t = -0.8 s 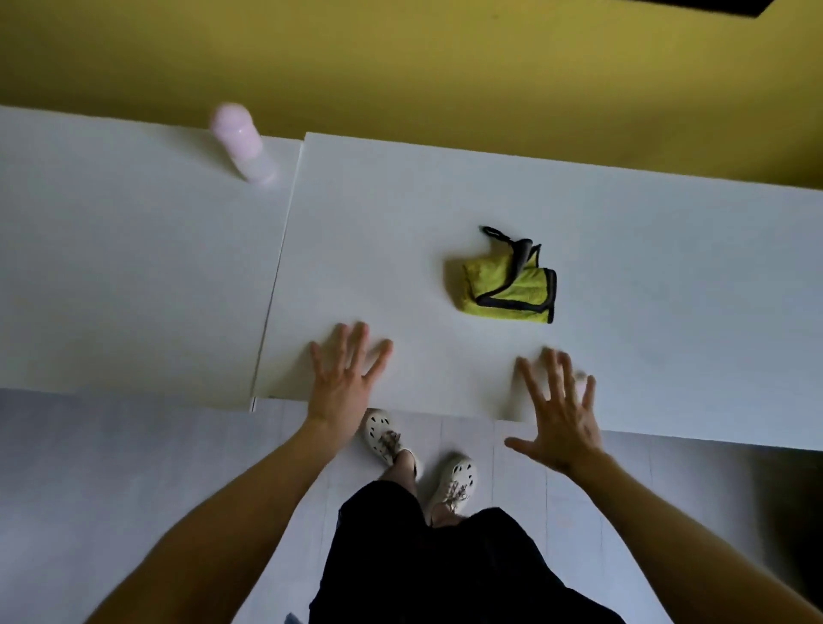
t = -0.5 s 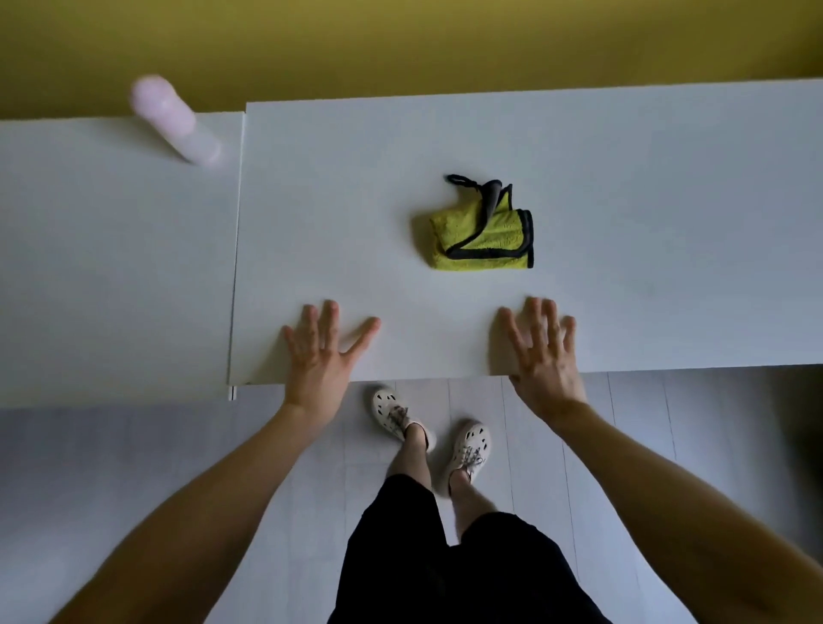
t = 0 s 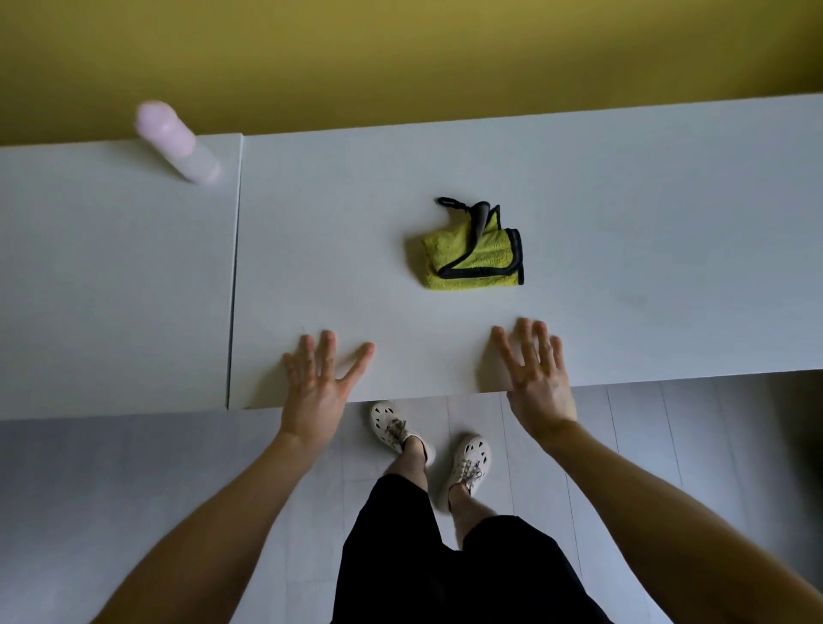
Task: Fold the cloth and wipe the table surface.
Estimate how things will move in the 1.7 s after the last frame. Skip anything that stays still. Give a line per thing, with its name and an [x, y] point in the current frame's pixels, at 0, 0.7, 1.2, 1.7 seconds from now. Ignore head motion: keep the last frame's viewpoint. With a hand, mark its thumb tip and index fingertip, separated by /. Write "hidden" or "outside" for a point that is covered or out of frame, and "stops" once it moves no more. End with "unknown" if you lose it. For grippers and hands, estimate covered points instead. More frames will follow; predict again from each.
yellow-green cloth with black trim: [473, 252] [470, 246] [430, 324] [392, 336]
left hand: [329, 376]/[363, 340] [368, 392]/[354, 342] [402, 325]/[387, 305] [343, 325]/[348, 315]
right hand: [531, 379]/[509, 327] [434, 286]/[454, 240] [402, 319]/[423, 294] [433, 322]/[417, 296]

